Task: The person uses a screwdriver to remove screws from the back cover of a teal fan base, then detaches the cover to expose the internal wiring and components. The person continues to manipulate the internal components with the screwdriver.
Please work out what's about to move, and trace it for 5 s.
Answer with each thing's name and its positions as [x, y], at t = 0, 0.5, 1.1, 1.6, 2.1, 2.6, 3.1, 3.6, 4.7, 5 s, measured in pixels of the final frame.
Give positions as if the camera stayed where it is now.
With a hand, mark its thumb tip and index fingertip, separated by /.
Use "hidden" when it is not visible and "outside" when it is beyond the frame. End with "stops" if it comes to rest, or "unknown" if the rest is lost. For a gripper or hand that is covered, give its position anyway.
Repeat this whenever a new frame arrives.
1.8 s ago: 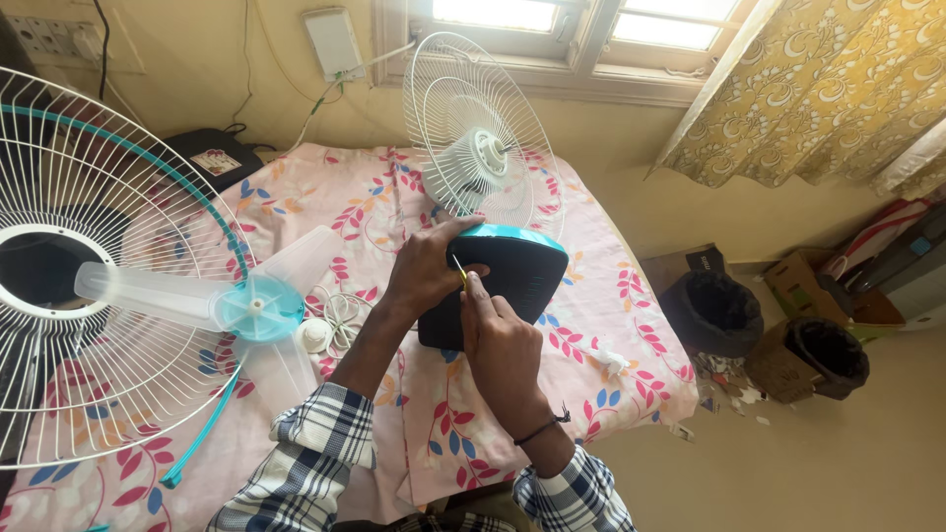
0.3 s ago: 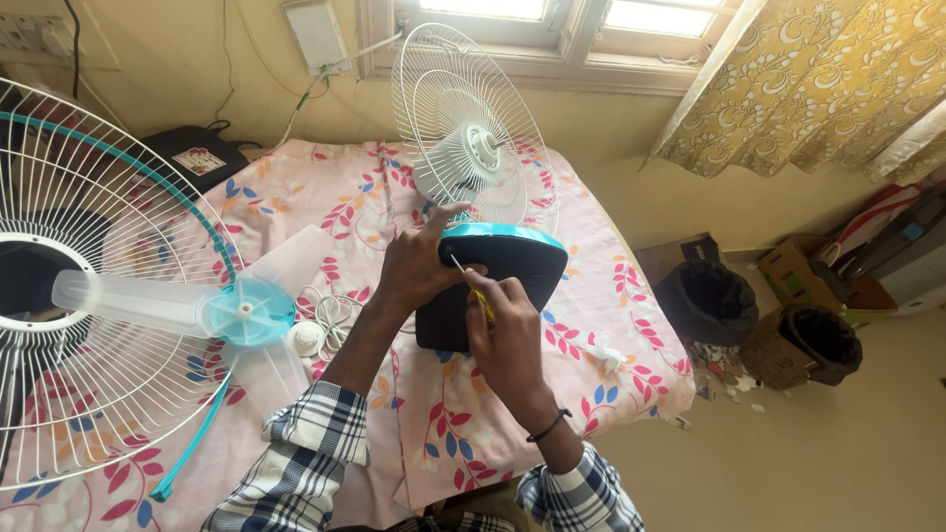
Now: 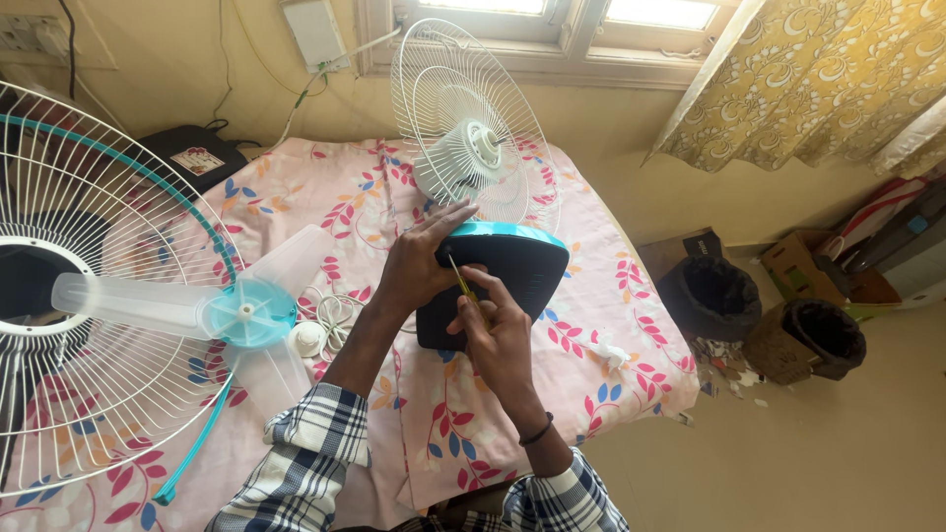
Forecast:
yellow screwdriver: [469, 293] [456, 272] [473, 291] [472, 292] [468, 287] [463, 280] [468, 292] [465, 277] [484, 302] [488, 294]
left hand: [485, 265]/[473, 201] [484, 269]/[469, 211] [487, 270]/[470, 211] [488, 269]/[471, 212] [488, 269]/[474, 213] [486, 269]/[474, 212] [487, 270]/[472, 210] [489, 271]/[472, 203] [472, 264]/[460, 206] [448, 255]/[449, 223]
right hand: [465, 303]/[464, 274] [463, 300]/[454, 269] [477, 310]/[482, 284] [474, 306]/[478, 277] [471, 319]/[464, 273] [460, 300]/[474, 271] [461, 316]/[454, 285] [474, 308]/[472, 282] [486, 314]/[492, 294] [493, 320]/[498, 287]

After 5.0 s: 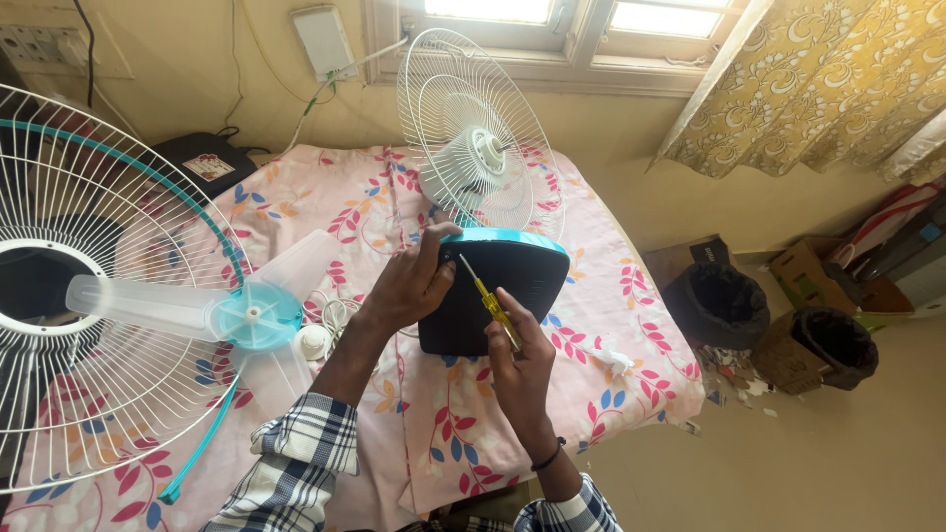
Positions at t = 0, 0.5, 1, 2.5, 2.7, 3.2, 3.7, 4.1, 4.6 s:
yellow screwdriver: [489, 300] [473, 300] [467, 296] [462, 294] [473, 302] [476, 299] [471, 297] [468, 303] [464, 301]
right hand: [494, 326]/[500, 293] [481, 321]/[482, 294] [472, 321]/[479, 289] [467, 317]/[471, 295] [475, 320]/[484, 304] [483, 319]/[487, 292] [477, 320]/[482, 292] [460, 326]/[463, 295] [463, 324]/[468, 310]

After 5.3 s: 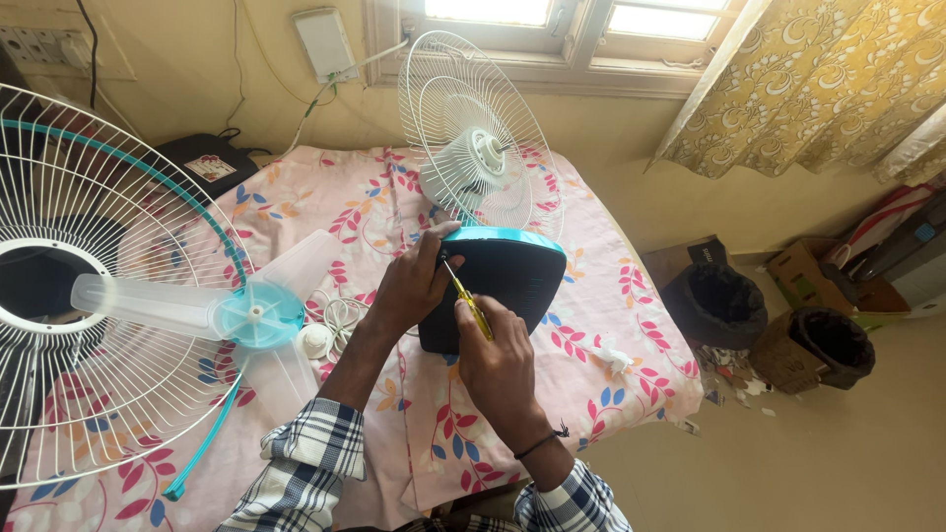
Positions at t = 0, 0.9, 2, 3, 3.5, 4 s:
yellow screwdriver: [466, 297] [463, 298] [469, 301] [541, 318] [542, 329] [542, 329]
left hand: [460, 258]/[452, 225] [460, 256]/[451, 223] [459, 256]/[450, 225] [445, 252]/[432, 220] [448, 260]/[422, 213] [440, 271]/[434, 224]
right hand: [465, 324]/[461, 302] [462, 326]/[461, 308] [470, 328]/[464, 310] [533, 318]/[538, 312] [524, 305]/[524, 295] [436, 266]/[433, 243]

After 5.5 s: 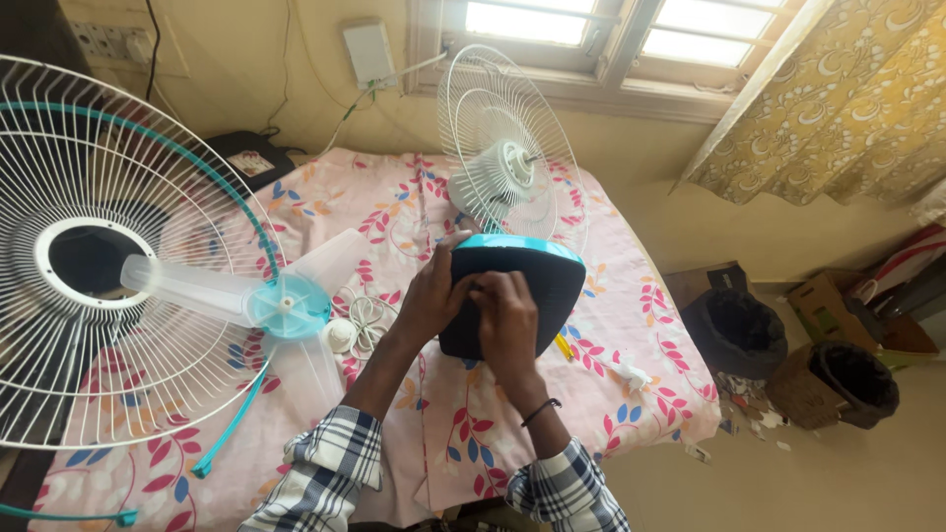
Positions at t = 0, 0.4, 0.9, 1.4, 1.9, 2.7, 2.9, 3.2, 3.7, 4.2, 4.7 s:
small black rubber foot: hidden [504, 303] [504, 308] [497, 315] [489, 322] [489, 329] [488, 335] [500, 340] [600, 332] [576, 329] [596, 337]
left hand: [473, 273]/[462, 230] [470, 275]/[443, 228] [472, 331]/[469, 319] [482, 326]/[490, 310] [478, 330]/[482, 321] [469, 320]/[470, 311] [477, 327]/[477, 319] [487, 341]/[488, 328] [478, 337]/[487, 330] stops
right hand: [478, 292]/[481, 280] [512, 307]/[516, 299] [510, 317]/[511, 303] [495, 323]/[494, 315] [496, 330]/[492, 320] [505, 334]/[499, 316] [495, 335]/[485, 329] [507, 346]/[500, 340] [588, 318]/[587, 315] [568, 326]/[570, 324] [590, 323]/[597, 307]

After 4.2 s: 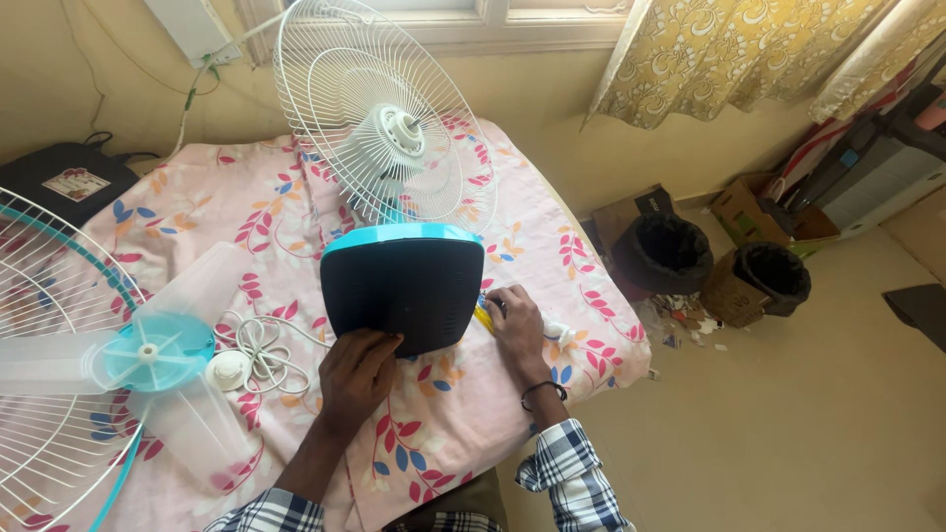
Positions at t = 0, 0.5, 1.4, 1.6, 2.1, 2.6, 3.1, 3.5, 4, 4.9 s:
yellow screwdriver: [483, 316] [483, 316] [483, 316] [483, 316] [482, 320] [477, 319] [470, 333] [470, 338] [471, 345] [471, 345]
black base cover: [402, 293] [402, 293] [402, 293] [402, 293] [402, 293] [402, 293] [409, 297] [407, 303] [384, 307] [284, 341]
small black rubber foot: [495, 303] [518, 306] [492, 306] stops
left hand: [385, 347]/[395, 335] [382, 348]/[391, 335] [348, 329]/[338, 320] [340, 316]/[308, 305] [347, 313]/[337, 326] [354, 319]/[330, 317] [354, 322]/[330, 317] [348, 320]/[325, 320] [311, 323]/[299, 315] [237, 390]/[214, 364]
right hand: [486, 302]/[489, 299] [509, 294]/[513, 275] [504, 295]/[499, 281] [491, 312]/[489, 299] [477, 325]/[483, 311] [476, 322]/[481, 309] [470, 324]/[474, 307] [465, 333]/[473, 325] [445, 343]/[448, 319] [368, 373]/[376, 323]

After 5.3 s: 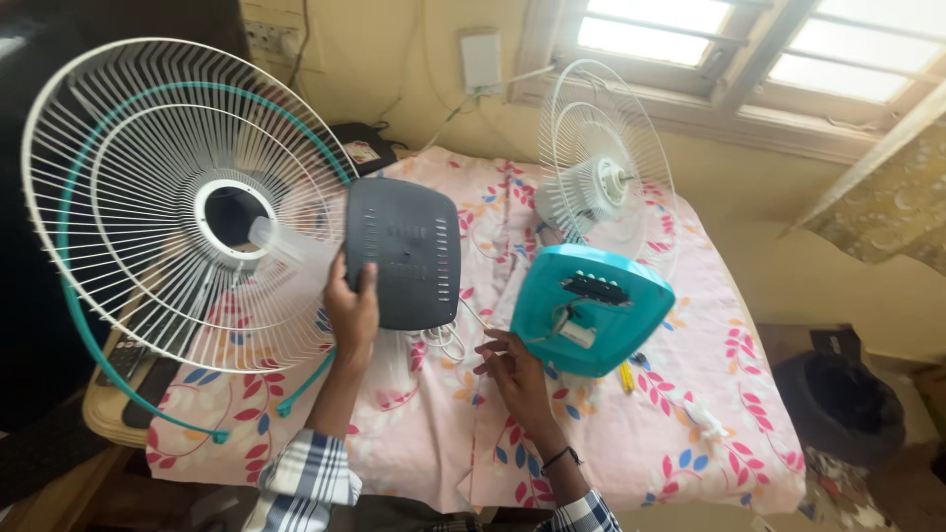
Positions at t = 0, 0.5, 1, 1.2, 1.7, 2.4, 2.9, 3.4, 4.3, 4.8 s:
yellow screwdriver: [625, 374] [625, 374] [625, 374] [625, 374] [625, 374] hidden hidden [678, 340] [615, 336] [638, 339]
black base cover: [402, 253] [412, 246] [411, 232] [413, 233] [421, 239] stops
teal table fan body: [590, 250] [590, 250] [590, 250] [590, 250] [590, 250] [590, 250] [613, 257] [614, 253] [592, 247] [598, 247]
left hand: [371, 266]/[350, 243] [390, 253]/[369, 227] [377, 239]/[379, 222] [386, 237]/[387, 227] [431, 271]/[427, 263] [528, 319]/[503, 282] [567, 293]/[551, 251] [586, 305]/[565, 237] [561, 290]/[529, 229] [569, 291]/[536, 220]
right hand: [488, 353]/[486, 333] [488, 351]/[485, 332] [490, 357]/[483, 338] [488, 361]/[482, 341] [485, 358]/[479, 342] [624, 367]/[620, 363] [621, 367]/[631, 356] [658, 362]/[658, 356] [594, 352]/[607, 344] [624, 356]/[627, 345]

